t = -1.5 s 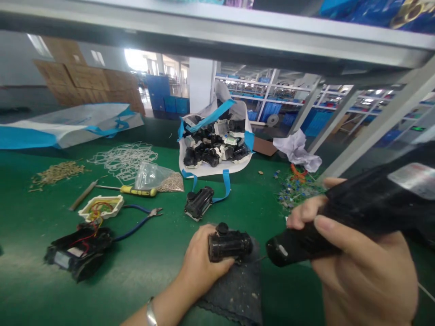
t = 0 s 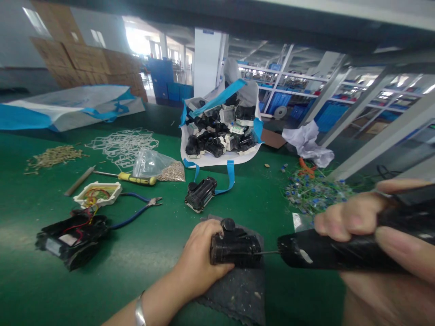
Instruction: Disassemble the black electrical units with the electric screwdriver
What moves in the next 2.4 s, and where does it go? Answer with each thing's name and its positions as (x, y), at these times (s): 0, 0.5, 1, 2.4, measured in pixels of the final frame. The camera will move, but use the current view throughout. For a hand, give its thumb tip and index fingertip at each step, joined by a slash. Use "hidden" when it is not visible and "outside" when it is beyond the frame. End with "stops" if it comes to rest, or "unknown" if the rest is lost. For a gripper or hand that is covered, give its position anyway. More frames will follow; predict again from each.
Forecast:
black electric screwdriver: (367, 243) (392, 204) (363, 196) (311, 265)
right hand: (365, 226)/(383, 188) (307, 207)/(329, 183) (292, 203)/(308, 190) (264, 261)/(277, 233)

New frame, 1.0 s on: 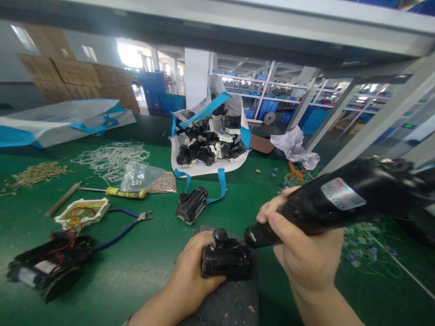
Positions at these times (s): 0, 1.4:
black electric screwdriver: (330, 201) (279, 276)
right hand: (271, 210)/(285, 197) (241, 275)/(250, 244)

